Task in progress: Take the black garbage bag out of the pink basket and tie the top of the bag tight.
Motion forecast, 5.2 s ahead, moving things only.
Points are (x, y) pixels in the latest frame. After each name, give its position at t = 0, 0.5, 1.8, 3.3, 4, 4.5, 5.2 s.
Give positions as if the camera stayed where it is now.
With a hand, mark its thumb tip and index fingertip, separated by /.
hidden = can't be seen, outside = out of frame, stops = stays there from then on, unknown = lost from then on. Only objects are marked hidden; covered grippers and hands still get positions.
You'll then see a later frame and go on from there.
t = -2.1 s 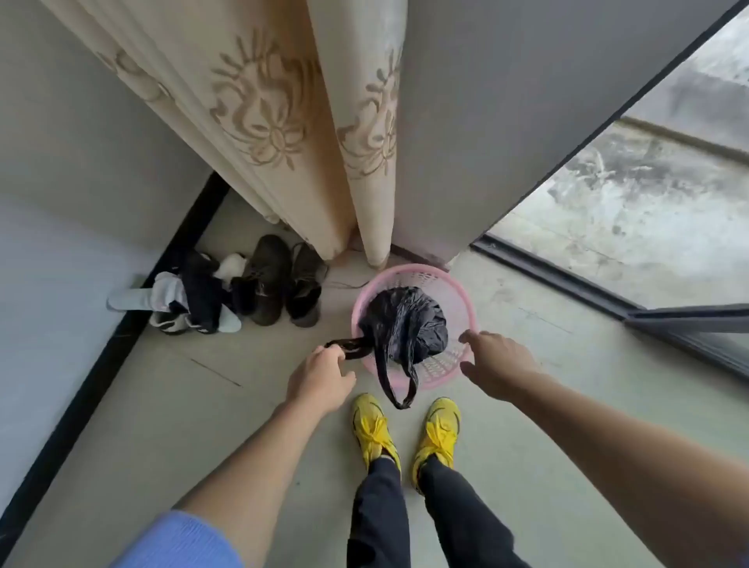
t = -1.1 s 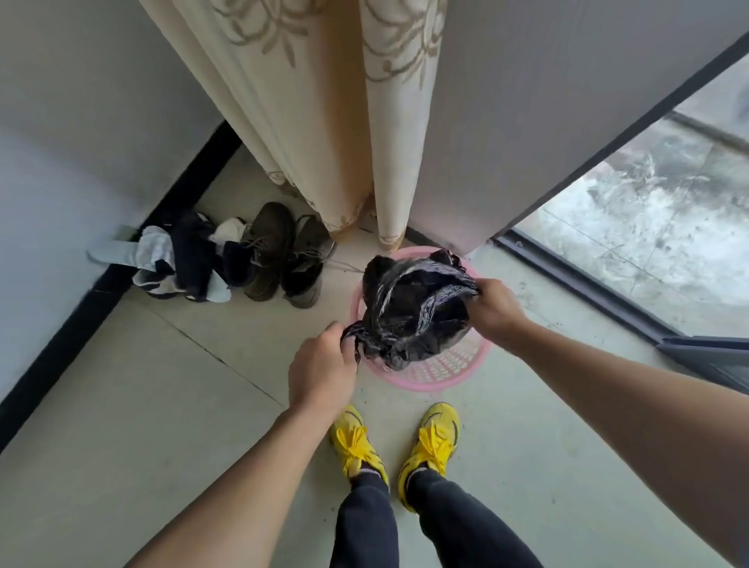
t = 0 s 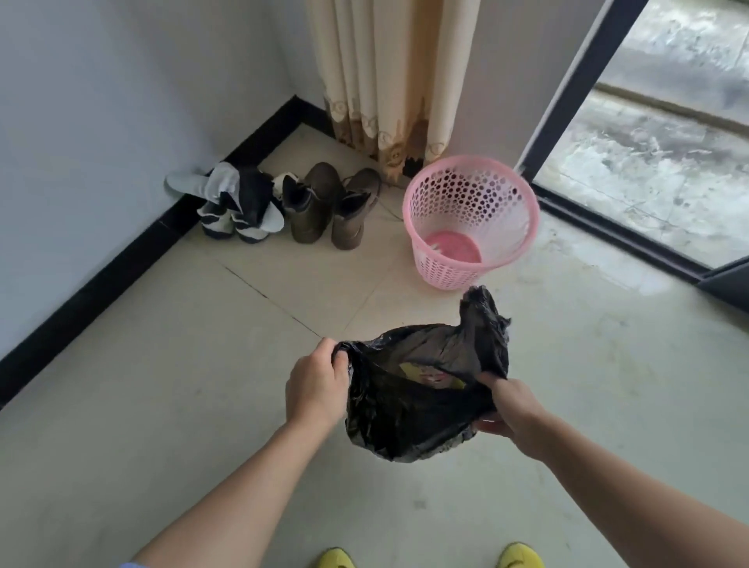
black garbage bag: (421, 386) (414, 386) (402, 390) (414, 409) (412, 410) (411, 403) (409, 401)
left hand: (335, 344)/(334, 360) (335, 317)/(342, 323) (361, 335)/(367, 337) (411, 381)/(413, 386) (410, 388)/(410, 378) (381, 361)/(381, 349) (394, 373)/(387, 363)
right hand: (474, 375)/(472, 386) (450, 358)/(456, 337) (414, 381)/(413, 356) (436, 337)/(422, 338) (424, 344)/(427, 355) (427, 340)/(418, 348) (433, 334)/(432, 340)

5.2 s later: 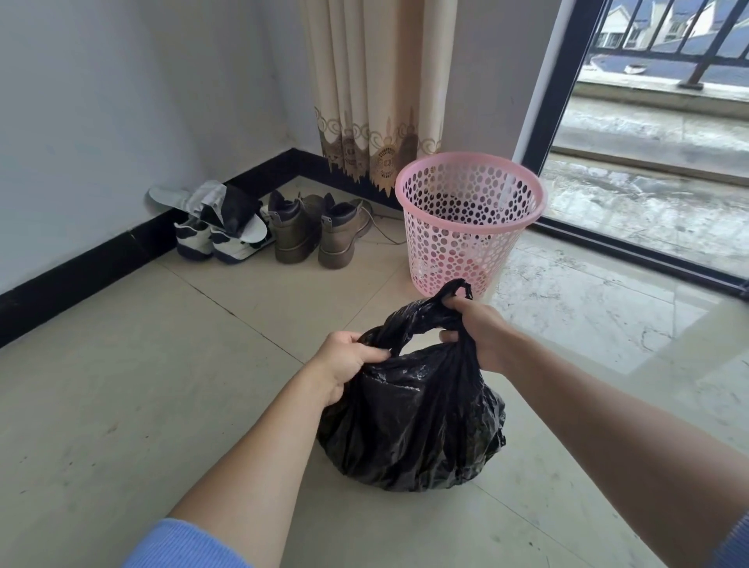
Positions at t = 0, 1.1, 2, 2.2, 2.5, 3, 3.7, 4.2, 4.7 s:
black garbage bag: (413, 408) (409, 405) (407, 378) (403, 365) (394, 369) (414, 428) (409, 443) (407, 422) (402, 409)
left hand: (390, 356)/(380, 348) (372, 353)/(358, 359) (380, 356)/(371, 379) (375, 356)/(355, 374) (367, 340)/(349, 350) (342, 328)/(326, 326) (344, 337)/(342, 333) (408, 390)/(404, 369) (383, 372)/(388, 356)
right hand: (441, 303)/(441, 311) (522, 303)/(505, 317) (446, 298)/(436, 300) (427, 289)/(418, 288) (408, 275)/(397, 293) (415, 346)/(426, 362) (386, 349)/(397, 364) (421, 328)/(416, 344) (420, 349)/(417, 345)

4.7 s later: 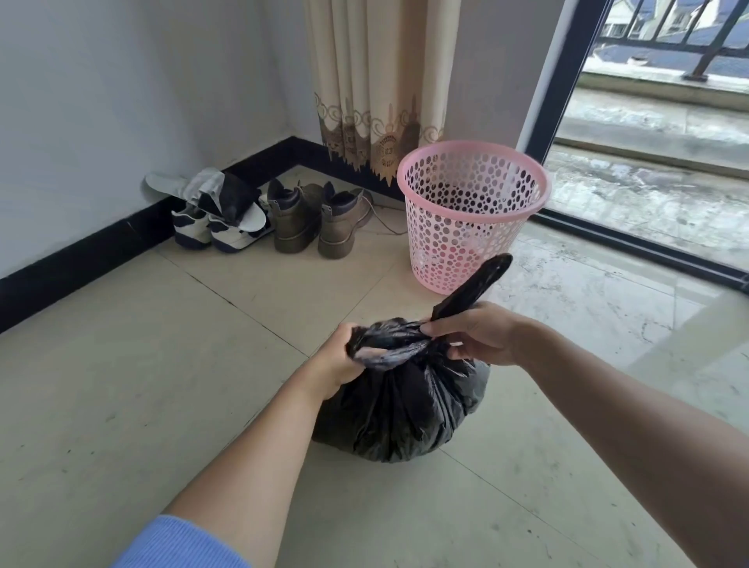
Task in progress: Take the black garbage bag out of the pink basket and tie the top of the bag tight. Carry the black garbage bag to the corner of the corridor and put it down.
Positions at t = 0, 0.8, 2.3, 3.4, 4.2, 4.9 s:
black garbage bag: (404, 398) (388, 414) (391, 397) (417, 313) hidden hidden
left hand: (384, 361)/(389, 345) (376, 374)/(380, 368) (394, 325)/(392, 320) (290, 377)/(304, 380) unknown
right hand: (422, 338)/(419, 334) (410, 327)/(419, 336) (486, 282)/(496, 290) (495, 326)/(498, 334) unknown

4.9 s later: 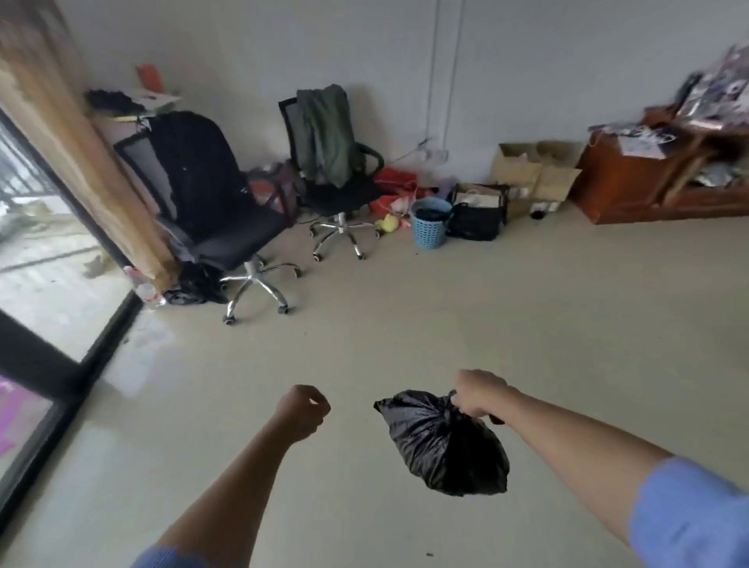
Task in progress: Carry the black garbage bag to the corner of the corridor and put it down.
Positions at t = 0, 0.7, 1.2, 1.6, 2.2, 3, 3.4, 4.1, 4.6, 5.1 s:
black garbage bag: (447, 445) (654, 312) (746, 276) outside outside outside outside outside outside outside
left hand: (323, 410)/(326, 412) (566, 226)/(562, 231) (694, 184)/(689, 189) outside outside outside outside outside outside outside
right hand: (464, 399)/(467, 400) (713, 269)/(721, 267) outside outside outside outside outside outside outside outside

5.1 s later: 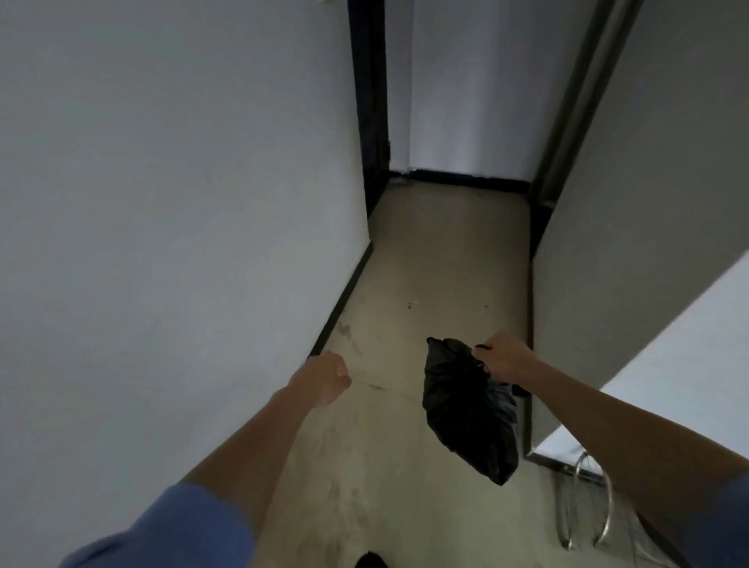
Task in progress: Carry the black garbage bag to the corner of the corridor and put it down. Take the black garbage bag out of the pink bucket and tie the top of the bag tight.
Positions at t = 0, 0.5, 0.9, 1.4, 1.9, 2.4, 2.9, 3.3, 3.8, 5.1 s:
black garbage bag: (469, 408) (432, 265) (425, 223) (406, 210) (387, 247) (383, 254) (389, 256) (389, 256) hidden hidden
left hand: (347, 378)/(345, 380) (364, 234)/(362, 239) (375, 192)/(374, 196) (375, 189)/(374, 193) (370, 229)/(370, 232) (375, 245)/(376, 248) (379, 206)/(379, 210) (385, 217)/(383, 224) (390, 297)/(387, 307) outside
right hand: (475, 352)/(485, 370) (446, 220)/(449, 227) (427, 184)/(432, 185) (410, 185)/(413, 181) (392, 224)/(395, 228) (388, 230)/(387, 232) (390, 195)/(392, 198) (376, 194)/(377, 200) (340, 249)/(336, 258) unknown

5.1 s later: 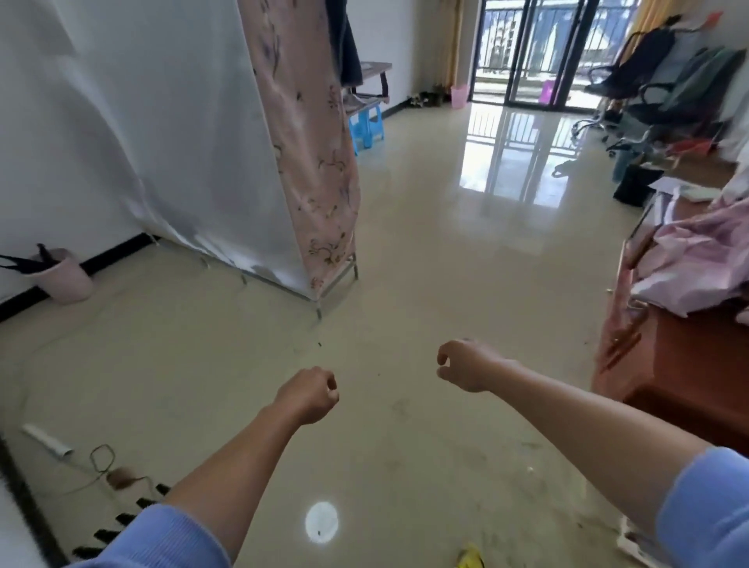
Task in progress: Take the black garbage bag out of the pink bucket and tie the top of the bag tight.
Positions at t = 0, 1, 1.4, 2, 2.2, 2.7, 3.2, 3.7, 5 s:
black garbage bag: (35, 262) (35, 262) (35, 262) (35, 262) (35, 262) (35, 262) (35, 262) (35, 262) outside
left hand: (334, 391)/(334, 392) (116, 264)/(114, 270) (70, 225)/(68, 231) (20, 205)/(18, 212) outside outside outside outside outside
right hand: (438, 368)/(440, 363) (176, 230)/(179, 232) (123, 199)/(128, 202) (57, 179)/(62, 182) (42, 183)/(47, 186) (13, 183)/(19, 186) (1, 202)/(6, 205) (17, 246)/(20, 246) (5, 219)/(6, 212)

